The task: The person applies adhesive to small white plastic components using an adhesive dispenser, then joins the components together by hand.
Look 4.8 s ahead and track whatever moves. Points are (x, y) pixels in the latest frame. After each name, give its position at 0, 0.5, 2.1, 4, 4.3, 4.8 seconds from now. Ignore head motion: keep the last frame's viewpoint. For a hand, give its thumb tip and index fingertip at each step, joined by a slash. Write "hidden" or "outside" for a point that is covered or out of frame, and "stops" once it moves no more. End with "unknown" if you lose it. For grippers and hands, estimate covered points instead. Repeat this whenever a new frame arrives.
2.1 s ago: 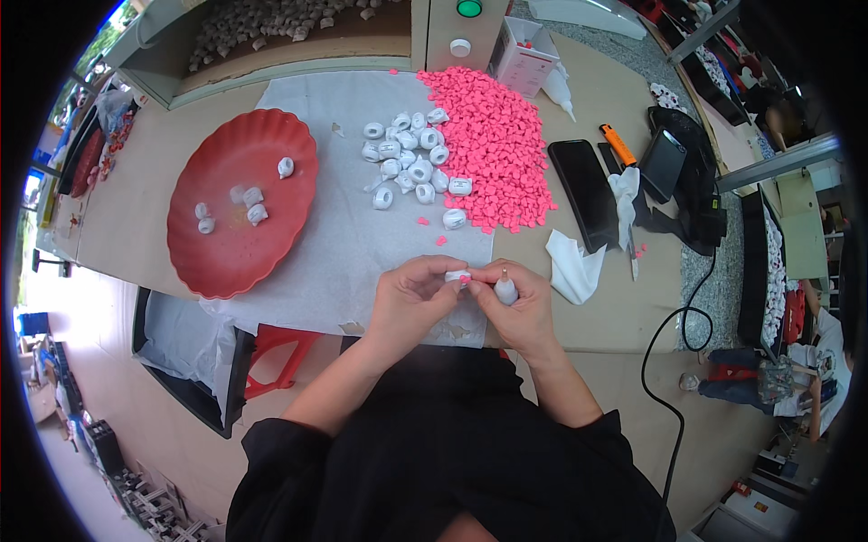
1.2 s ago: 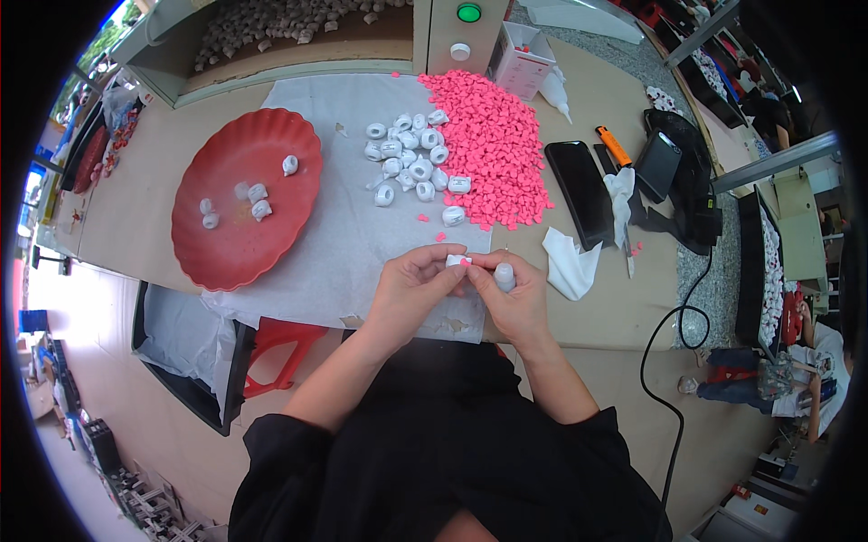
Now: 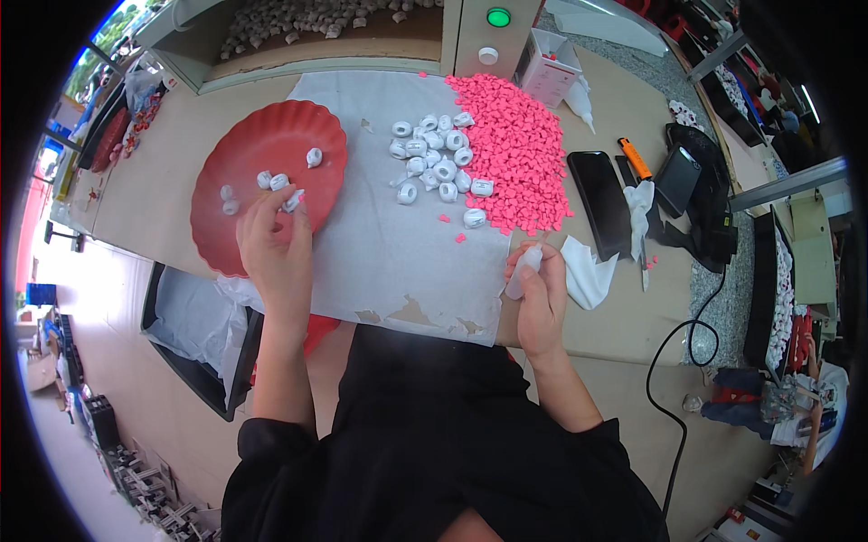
translucent glue bottle: (525, 270) (528, 261) (524, 274) (522, 280) (552, 263) (555, 241)
white plastic component: (293, 201) (284, 221) stops
white plastic component: (407, 194) (421, 215) (454, 256) (453, 256) (452, 256) (439, 253)
small pink plastic piece: (301, 198) hidden (290, 228) stops
left hand: (315, 210)/(304, 190) (420, 222)/(417, 205) (462, 272)/(461, 246) (459, 271)/(457, 246) (460, 271)/(458, 247) (455, 274)/(451, 250)
right hand: (526, 267)/(525, 247) (528, 265)/(535, 239) (510, 281)/(531, 263) (502, 286)/(527, 270) (549, 269)/(566, 249) (542, 257)/(561, 232)

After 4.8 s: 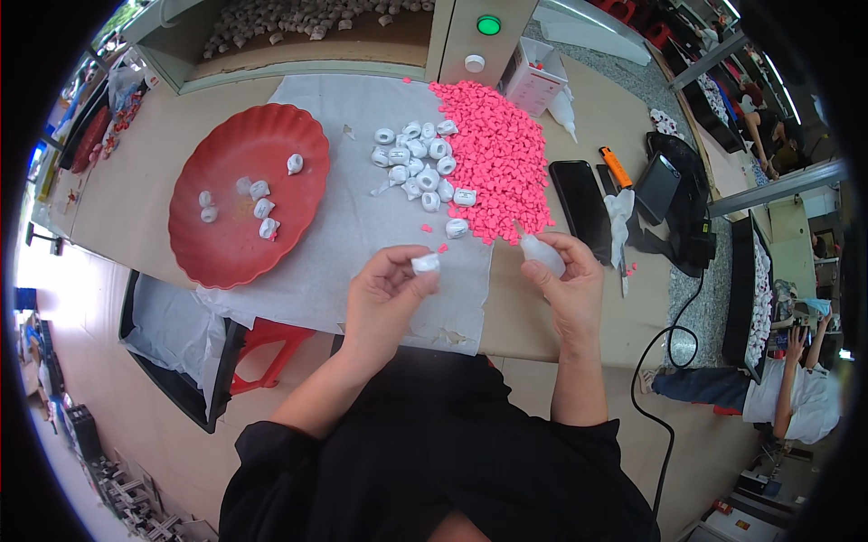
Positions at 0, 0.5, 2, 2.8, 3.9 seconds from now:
translucent glue bottle: (540, 252) (470, 260) (504, 279) (503, 285) (490, 305)
white plastic component: (426, 263) (379, 252) (452, 281) stops
small pink plastic piece: (442, 248) (444, 249) (459, 286) stops
left hand: (441, 284)/(437, 260) (389, 267)/(382, 243) (450, 291)/(460, 272) stops
right hand: (527, 268)/(546, 243) (459, 263)/(465, 246) (466, 290)/(473, 277) (464, 292)/(465, 280) (463, 296)/(465, 286)

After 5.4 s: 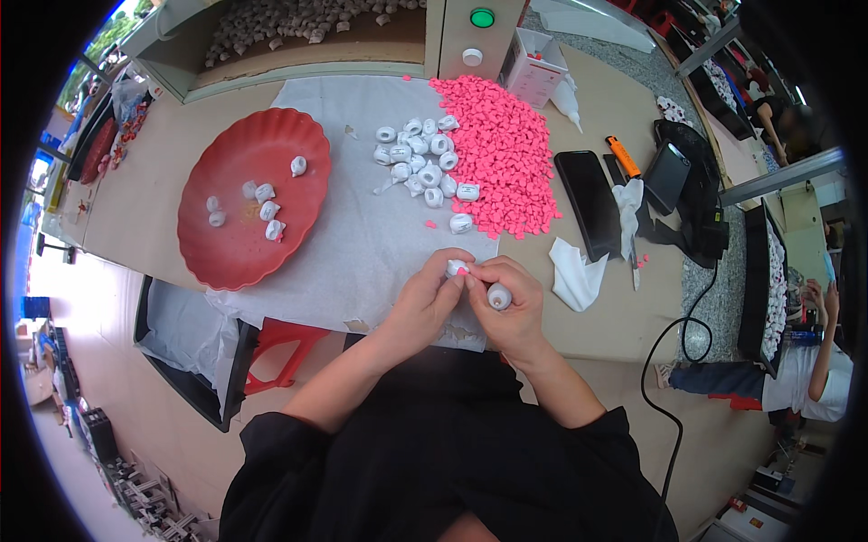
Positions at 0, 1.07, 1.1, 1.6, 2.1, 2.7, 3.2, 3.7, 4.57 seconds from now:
translucent glue bottle: (499, 295) (509, 279) (509, 279) (506, 283) (511, 285) (511, 261) (544, 248) (521, 279) (507, 284)
white plastic component: (456, 268) (457, 267) (457, 267) (456, 271) (458, 271) (267, 149) stops
white plastic component: (460, 222) (460, 222) (460, 222) (460, 222) (460, 222) (460, 222) (430, 255) (439, 262) hidden
left hand: (461, 279)/(474, 262) (463, 275)/(478, 267) (463, 276)/(477, 267) (459, 279)/(475, 267) (461, 289)/(465, 258) (420, 234)/(428, 206) (428, 256)/(440, 242) (445, 276)/(447, 249) unknown
right hand: (472, 281)/(475, 272) (474, 275)/(474, 270) (473, 276)/(473, 270) (471, 281)/(470, 273) (475, 284)/(474, 263) (517, 256)/(509, 242) (545, 253)/(552, 232) (509, 282)/(527, 263) (491, 292)/(512, 270)

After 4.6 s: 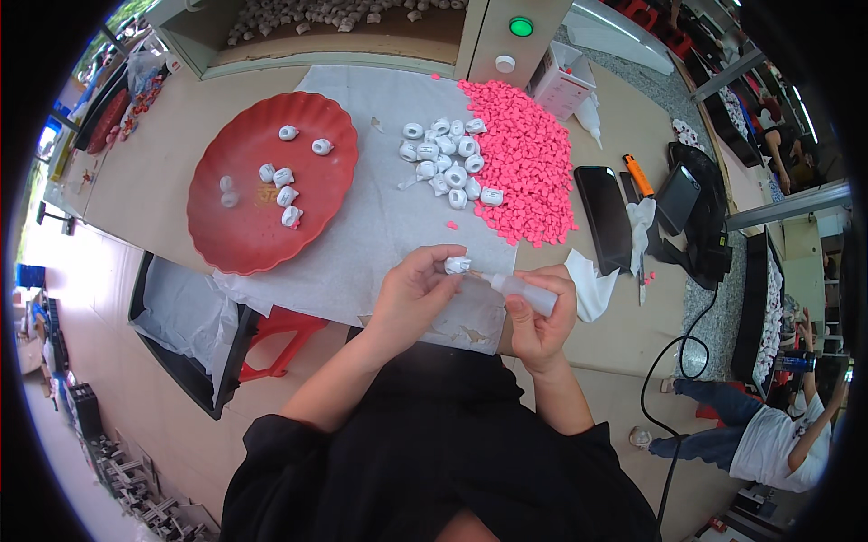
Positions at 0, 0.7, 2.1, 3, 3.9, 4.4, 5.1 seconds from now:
translucent glue bottle: (525, 291) (522, 294) (526, 292) (544, 264) (516, 250) (529, 276) (518, 285)
white plastic component: hidden hidden (456, 263) (456, 275) (430, 257) (478, 268) (470, 269)
small pink plastic piece: (452, 225) (452, 225) (452, 225) (452, 225) (473, 242) (482, 274) (477, 273)
right hand: (508, 298)/(531, 278) (500, 300)/(528, 281) (509, 295)/(533, 278) (541, 271)/(553, 244) (482, 248)/(483, 239) (492, 278)/(495, 271) (483, 277)/(486, 271)

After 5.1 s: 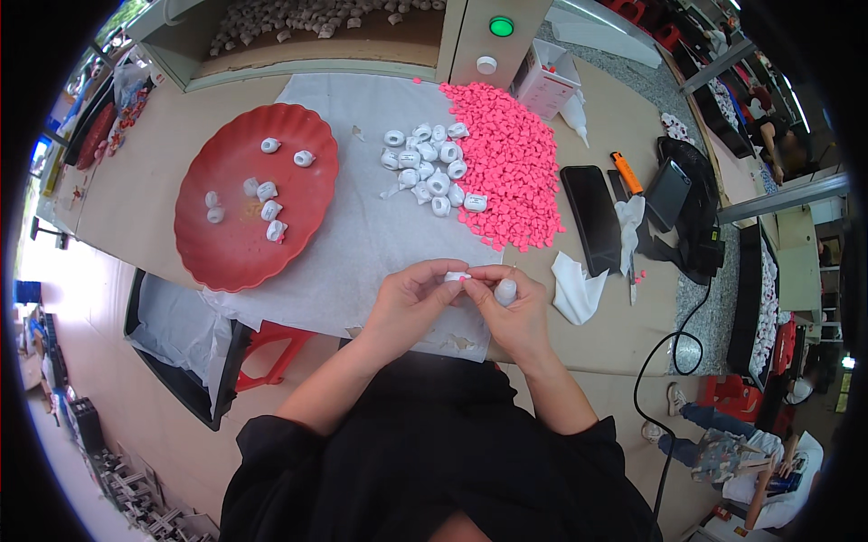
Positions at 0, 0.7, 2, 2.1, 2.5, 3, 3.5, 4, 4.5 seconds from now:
translucent glue bottle: (506, 290) (498, 301) (501, 294) (511, 288) (518, 278) (527, 265) (561, 257) (528, 289) (523, 287)
white plastic component: (456, 276) (455, 278) (458, 273) (462, 272) (444, 263) (230, 207) stops
white plastic component: (475, 202) (475, 202) (475, 202) (475, 202) (475, 202) (479, 202) (451, 256) (449, 260) hidden
small pink plastic piece: (464, 279) (463, 280) (464, 274) (468, 273) (451, 259) hidden hidden hidden hidden
left hand: (459, 287)/(468, 268) (458, 286)/(468, 269) (461, 283)/(467, 264) (461, 280)/(467, 265) (428, 265)/(434, 253) (470, 218)/(475, 192) (450, 265)/(457, 242) (454, 273)/(454, 249) unknown
right hand: (470, 283)/(473, 277) (473, 289)/(475, 279) (472, 285)/(474, 278) (476, 281)/(476, 275) (487, 274)/(481, 267) (534, 266)/(525, 247) (560, 264)/(568, 248) (507, 299)/(535, 275) (505, 296)/(529, 275)

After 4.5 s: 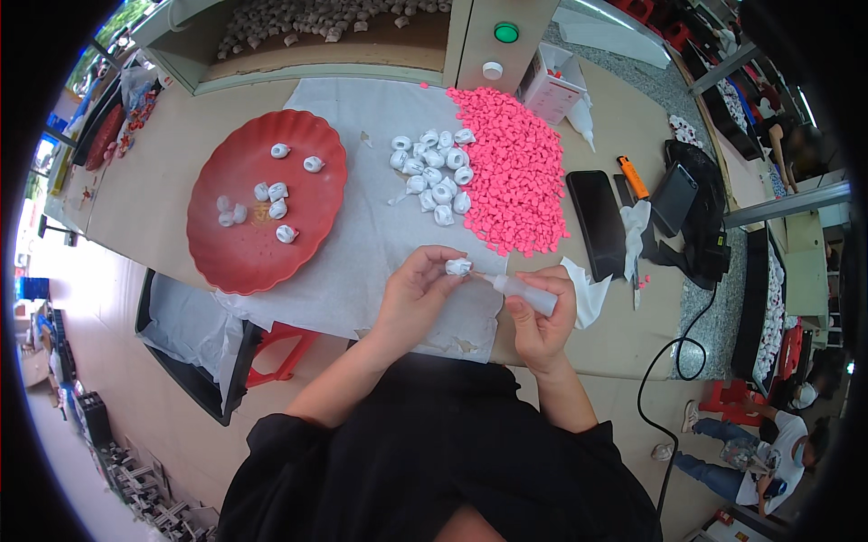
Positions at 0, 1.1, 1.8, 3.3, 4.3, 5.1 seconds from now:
translucent glue bottle: (526, 293) (520, 296) (523, 294) (524, 261) (523, 279) (512, 278)
small pink plastic piece: hidden hidden hidden (496, 248) (483, 268) (469, 275)
right hand: (508, 301)/(532, 281) (498, 303)/(527, 284) (501, 299)/(529, 281) (516, 268)/(529, 246) (489, 276)/(491, 268) (476, 279)/(484, 270)

